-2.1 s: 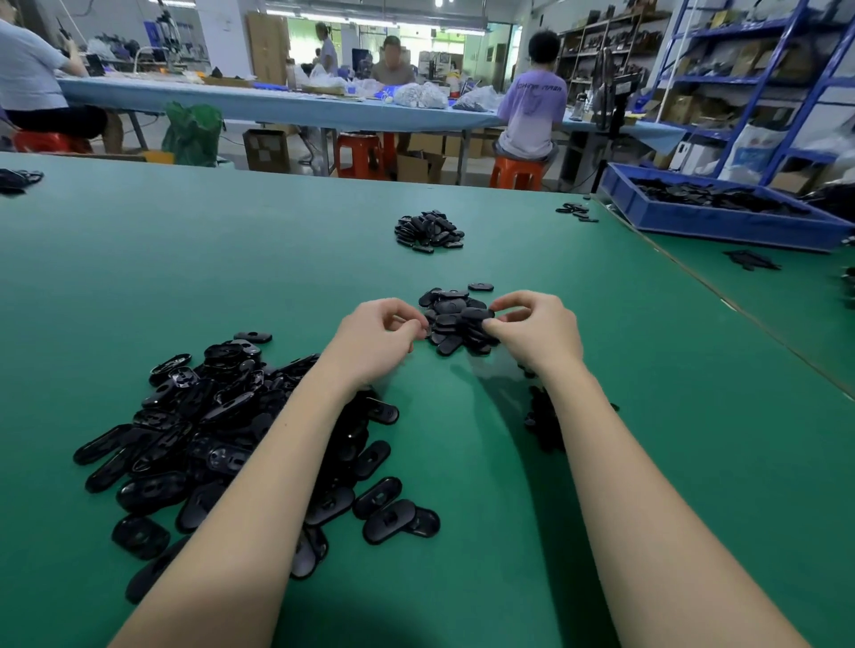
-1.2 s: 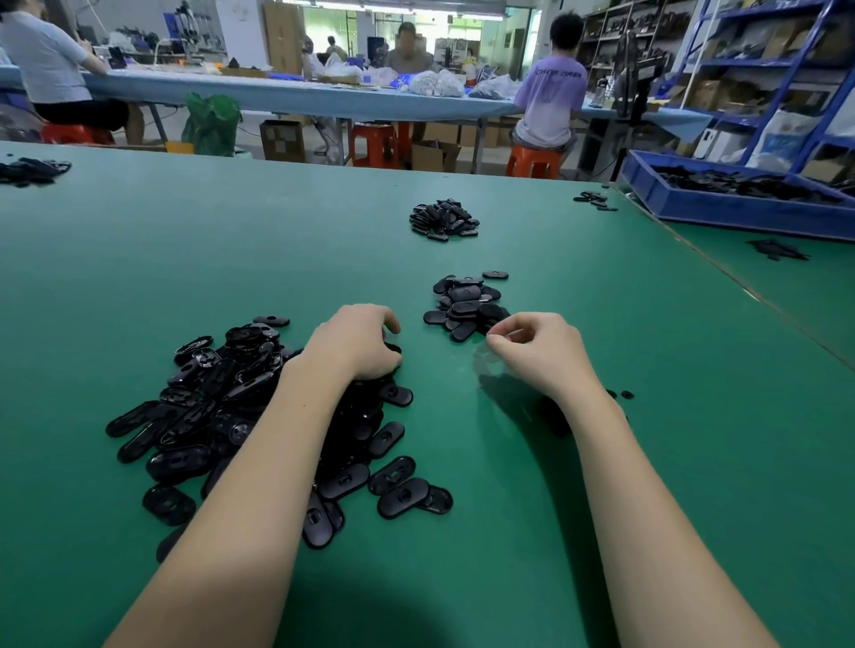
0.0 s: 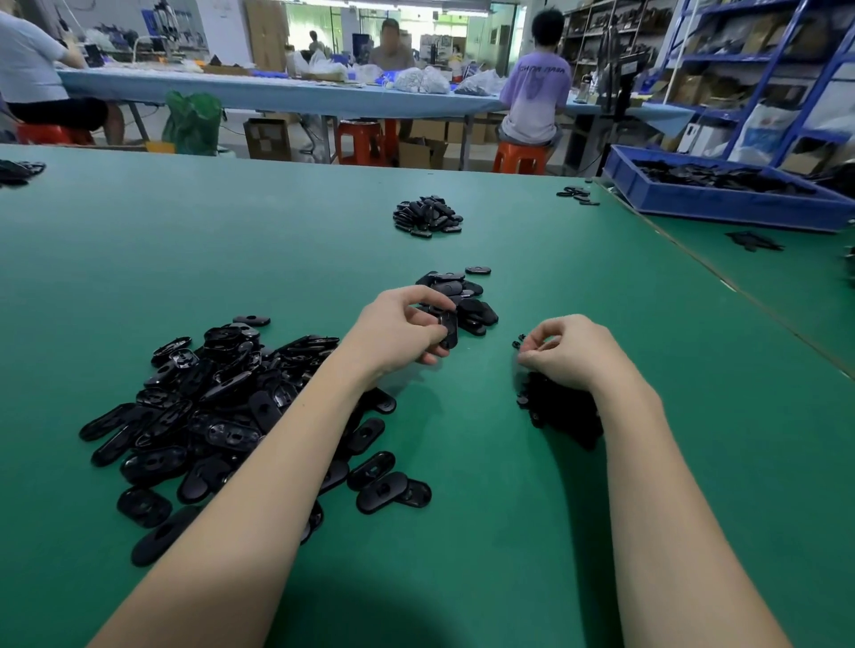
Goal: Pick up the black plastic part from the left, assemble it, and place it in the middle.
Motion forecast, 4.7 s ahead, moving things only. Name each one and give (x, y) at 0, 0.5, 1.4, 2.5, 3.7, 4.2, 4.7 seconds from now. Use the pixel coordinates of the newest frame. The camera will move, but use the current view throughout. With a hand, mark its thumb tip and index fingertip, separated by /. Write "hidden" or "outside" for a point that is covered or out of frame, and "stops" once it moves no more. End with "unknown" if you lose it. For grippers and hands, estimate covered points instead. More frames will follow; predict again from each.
black oval plastic part: (448, 327) (449, 314) (460, 316) (463, 312) (453, 316) (450, 327) (456, 324)
small black round insert: (520, 350) (473, 323) (467, 319) hidden hidden hidden hidden
left hand: (438, 330)/(452, 313) (446, 308)/(447, 305) (451, 327)/(448, 317) (449, 322)/(457, 303) (449, 330)/(447, 313) stops
right hand: (525, 356)/(525, 357) (474, 328)/(479, 326) (468, 322)/(474, 316) (476, 318)/(475, 317) (462, 327)/(471, 328) (458, 335)/(472, 342) (464, 328)/(474, 323)

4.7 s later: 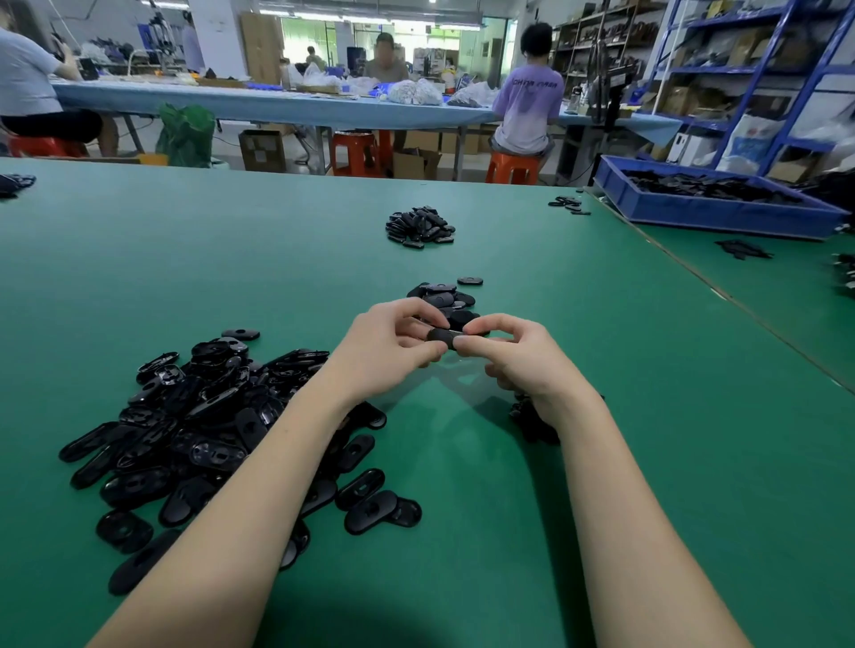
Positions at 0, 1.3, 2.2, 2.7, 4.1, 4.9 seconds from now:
black oval plastic part: (446, 337) (439, 302) hidden hidden hidden hidden
black oval plastic part: hidden hidden (455, 355) (453, 357) (456, 340) (442, 331)
small black round insert: hidden hidden hidden (513, 362) (461, 335) (450, 333)
left hand: (442, 347)/(445, 330) (401, 299)/(405, 330) (452, 368)/(469, 345) (445, 365)/(468, 349) (448, 341)/(447, 332) (442, 310)/(448, 328)
right hand: (455, 341)/(465, 336) (417, 371)/(425, 371) (462, 361)/(467, 355) (524, 365)/(517, 354) (461, 334)/(462, 333) (455, 335)/(458, 334)

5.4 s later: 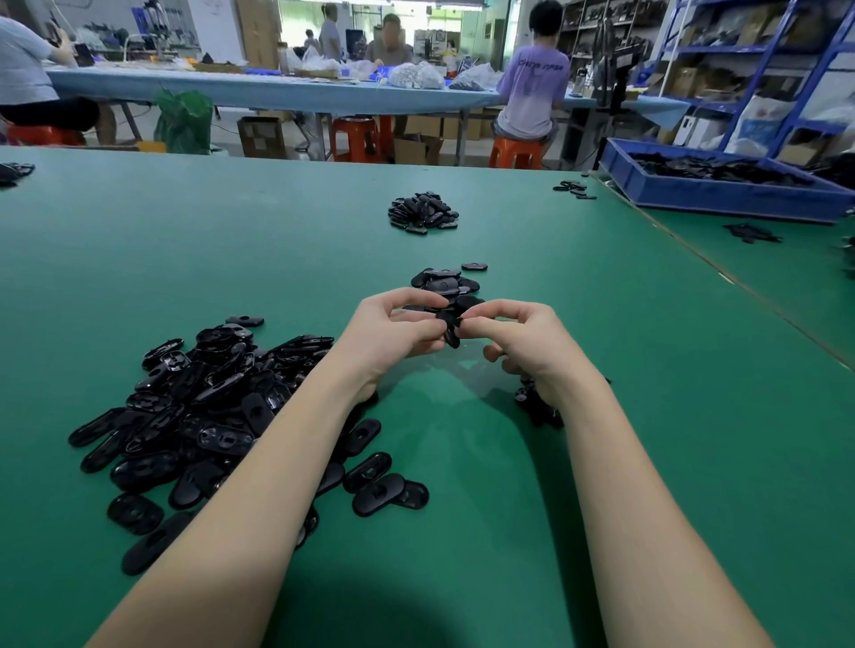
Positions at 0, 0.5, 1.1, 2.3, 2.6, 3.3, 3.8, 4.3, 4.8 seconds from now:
black oval plastic part: (450, 329) (457, 321) (460, 318) (447, 331) (447, 334) (452, 313) (452, 283) (444, 285) hidden
left hand: (440, 329)/(445, 309) (451, 333)/(452, 305) (453, 333)/(456, 305) (452, 343)/(451, 328) (453, 342)/(451, 327) (452, 319)/(444, 303) (446, 276)/(438, 275) (366, 285)/(374, 301) (379, 327)/(370, 333)
right hand: (457, 328)/(462, 323) (467, 331)/(466, 323) (462, 319)/(470, 314) (458, 337)/(468, 339) (458, 338)/(467, 340) (483, 320)/(486, 328) (483, 325)/(481, 333) (446, 340)/(448, 345) (359, 393)/(376, 376)

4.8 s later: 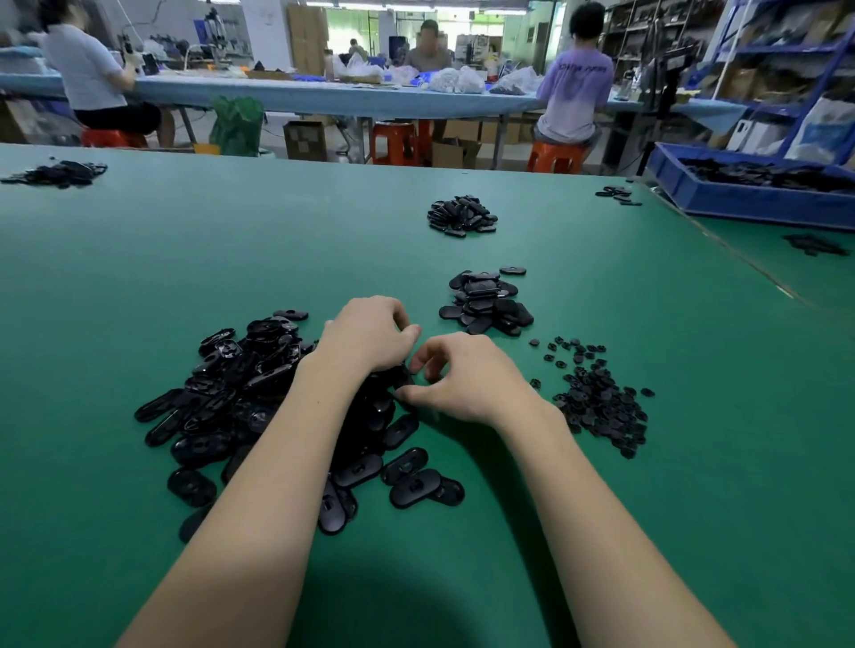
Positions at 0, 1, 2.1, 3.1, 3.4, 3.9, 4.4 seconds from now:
black oval plastic part: (399, 381) (485, 340) (495, 331) (486, 326) (485, 326) (485, 331) (489, 332)
left hand: (418, 326)/(409, 332) (481, 334)/(484, 333) (481, 335)/(493, 326) (484, 337)/(489, 326) (485, 337)/(490, 327) (486, 340)/(488, 331) (485, 343)/(490, 324)
right hand: (397, 390)/(414, 374) (509, 328)/(501, 331) (504, 329)/(504, 328) (496, 333)/(504, 337) (496, 333)/(503, 335) (494, 337)/(507, 340) (500, 329)/(507, 329)

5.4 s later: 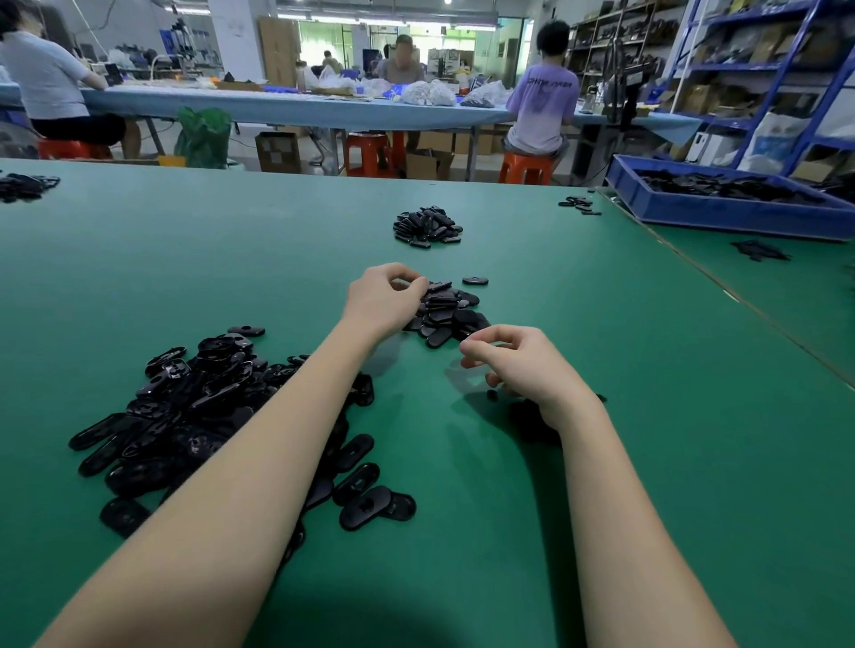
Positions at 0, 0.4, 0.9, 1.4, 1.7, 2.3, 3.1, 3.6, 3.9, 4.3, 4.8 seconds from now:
black oval plastic part: hidden hidden (384, 379) (434, 381) (432, 377) (430, 352) (440, 344) (442, 339) (440, 339) stops
small black round insert: hidden hidden hidden (489, 394) (489, 394) (488, 388) (453, 340) (452, 336) hidden hidden hidden
left hand: (424, 277)/(428, 284) (394, 290)/(406, 327) (394, 294)/(404, 327) (433, 367)/(447, 347) (427, 370)/(443, 347) (428, 352)/(434, 342) (430, 357)/(439, 335) (439, 358)/(442, 333) (440, 358)/(445, 334) (433, 363)/(442, 339) (432, 355)/(437, 341)
right hand: (463, 341)/(464, 348) (407, 366)/(410, 363) (393, 377)/(385, 375) (443, 356)/(445, 358) (487, 380)/(487, 379) (485, 383)/(489, 385) (460, 339)/(460, 340) (461, 338)/(459, 335) (450, 337)/(455, 338) (442, 342)/(456, 341) (445, 347)/(452, 347)

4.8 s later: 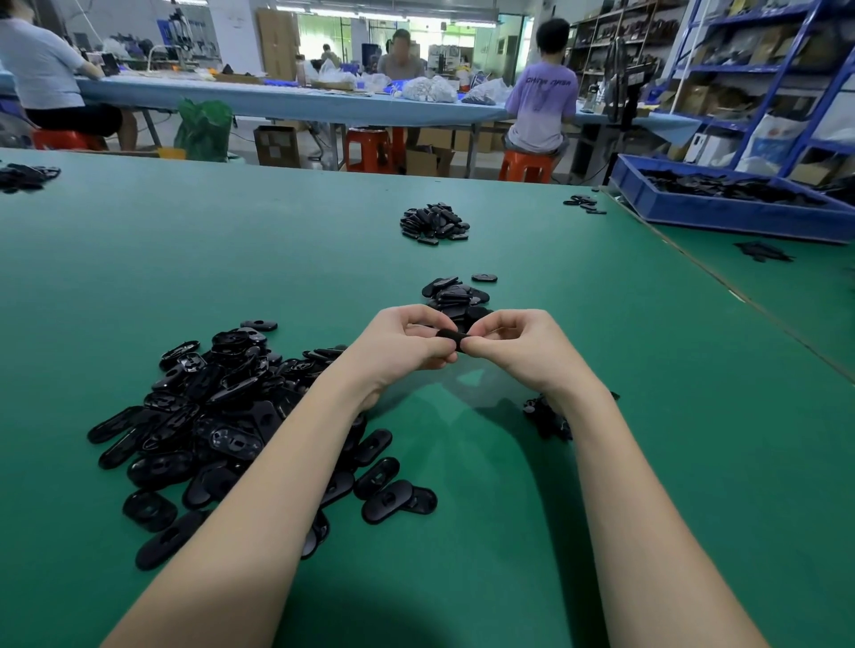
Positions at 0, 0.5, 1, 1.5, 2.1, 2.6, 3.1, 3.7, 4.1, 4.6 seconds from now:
black oval plastic part: (453, 337) (454, 339) (453, 335) (455, 298) (456, 286) (454, 289) hidden hidden hidden hidden
black oval plastic part: hidden hidden hidden hidden hidden hidden hidden (379, 374) (413, 356) (440, 350)
left hand: (448, 351)/(454, 337) (456, 349)/(455, 339) (452, 346)/(452, 334) (446, 308)/(444, 296) (449, 280)/(450, 283) (408, 290)/(411, 319) (372, 315)/(377, 334) (370, 324)/(373, 346) (379, 325)/(386, 339) (424, 319)/(429, 330)
right hand: (461, 343)/(469, 343) (465, 344)/(474, 342) (457, 342)/(470, 340) (489, 331)/(488, 341) (487, 339)/(487, 352) (443, 351)/(447, 353) (386, 387)/(371, 355) (387, 377)/(383, 368) (428, 347)/(414, 349) (455, 335)/(440, 331)

